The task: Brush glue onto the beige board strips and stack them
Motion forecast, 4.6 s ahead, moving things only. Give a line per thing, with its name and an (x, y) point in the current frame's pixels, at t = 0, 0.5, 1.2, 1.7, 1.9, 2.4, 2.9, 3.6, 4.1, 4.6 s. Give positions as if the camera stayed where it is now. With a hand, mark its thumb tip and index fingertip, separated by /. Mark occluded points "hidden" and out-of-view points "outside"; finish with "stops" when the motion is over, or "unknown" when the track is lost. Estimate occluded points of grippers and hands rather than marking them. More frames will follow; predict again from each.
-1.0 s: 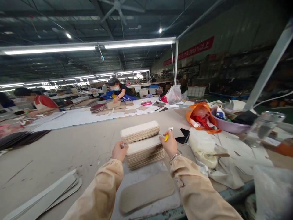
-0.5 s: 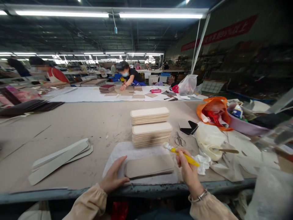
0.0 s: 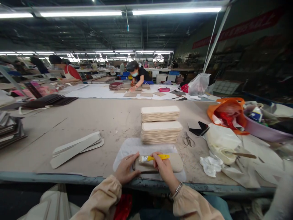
yellow-handled glue brush: (154, 158) (166, 156) (168, 157) (164, 160) (178, 159) (194, 159) (156, 163) (163, 164) (177, 163) (187, 158)
right hand: (154, 154)/(152, 158) (166, 153)/(164, 157) (168, 153)/(165, 157) (163, 157)/(161, 161) (177, 156)/(175, 161) (193, 159)/(189, 159) (155, 161)/(155, 165) (163, 163)/(161, 163) (177, 163)/(175, 163) (188, 156)/(185, 157)

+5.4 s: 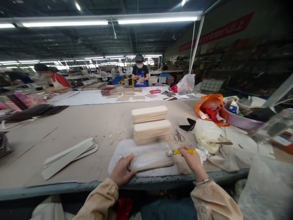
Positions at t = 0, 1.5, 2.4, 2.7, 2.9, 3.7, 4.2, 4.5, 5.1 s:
yellow-handled glue brush: (181, 152) hidden hidden (184, 150) (189, 150) (183, 148) (176, 149) stops
thin cream insert strip: (68, 159) (66, 156) (112, 162) (158, 170) (166, 167) (162, 156) (155, 158) stops
left hand: (134, 172)/(133, 156) (72, 163)/(70, 155) (111, 164)/(110, 169) (150, 169)/(150, 174) (154, 163)/(152, 170) (140, 154)/(138, 153) (135, 159)/(133, 155) (134, 160)/(133, 156) (135, 160)/(133, 158)

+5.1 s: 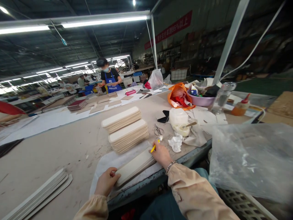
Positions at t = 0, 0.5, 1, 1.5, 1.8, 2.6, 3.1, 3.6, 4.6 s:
yellow-handled glue brush: (156, 145) (155, 144) (160, 138) (163, 137) (162, 138) (162, 139) (162, 139) (160, 140) (151, 119)
rounded beige board strip: (136, 167) (134, 166) (137, 163) (149, 174) (152, 175) (152, 178) (152, 176) (150, 177) (127, 133)
thin cream insert strip: (135, 166) (134, 166) (137, 163) (148, 174) (151, 175) (152, 178) (152, 176) (150, 177) (127, 133)
left hand: (118, 174)/(117, 172) (118, 173)/(117, 167) (136, 161)/(135, 162) (140, 171)/(148, 177) (150, 193)/(153, 194) (152, 199)/(154, 197) (152, 202)/(154, 196) (150, 200)/(150, 193) (111, 139)/(111, 142)
right hand: (151, 151)/(153, 147) (150, 150)/(152, 147) (152, 144)/(158, 140) (154, 142)/(160, 139) (154, 143)/(159, 139) (153, 144)/(159, 139) (153, 144)/(160, 139) (152, 148)/(158, 140) (144, 122)/(149, 120)

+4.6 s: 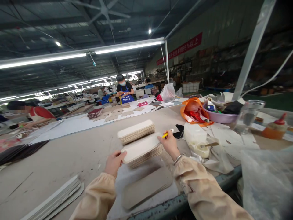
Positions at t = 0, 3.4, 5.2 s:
yellow-handled glue brush: (167, 134) (222, 213) (206, 145)
left hand: (127, 151)/(126, 155) (111, 203)/(113, 202) unknown
right hand: (159, 137)/(164, 135) outside/(213, 213) (200, 144)/(201, 148)

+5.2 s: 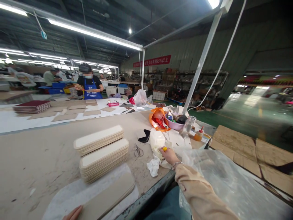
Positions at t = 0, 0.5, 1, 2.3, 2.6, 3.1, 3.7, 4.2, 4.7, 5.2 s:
yellow-handled glue brush: (164, 149) (167, 150) (170, 151) (96, 204) (108, 195) (136, 176) (99, 208) (127, 187) (130, 180) (96, 205)

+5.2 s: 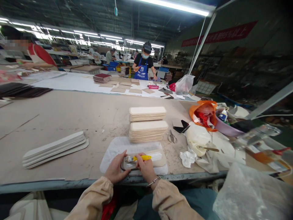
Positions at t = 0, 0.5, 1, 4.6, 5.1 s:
yellow-handled glue brush: (139, 158) (160, 156) (176, 155) hidden hidden
left hand: (128, 169)/(127, 151) (128, 168)/(127, 151) (128, 168)/(126, 151) (56, 149)/(55, 149) (44, 143)/(50, 145)
right hand: (138, 155)/(136, 159) (159, 153)/(157, 156) (174, 151)/(172, 154) unknown

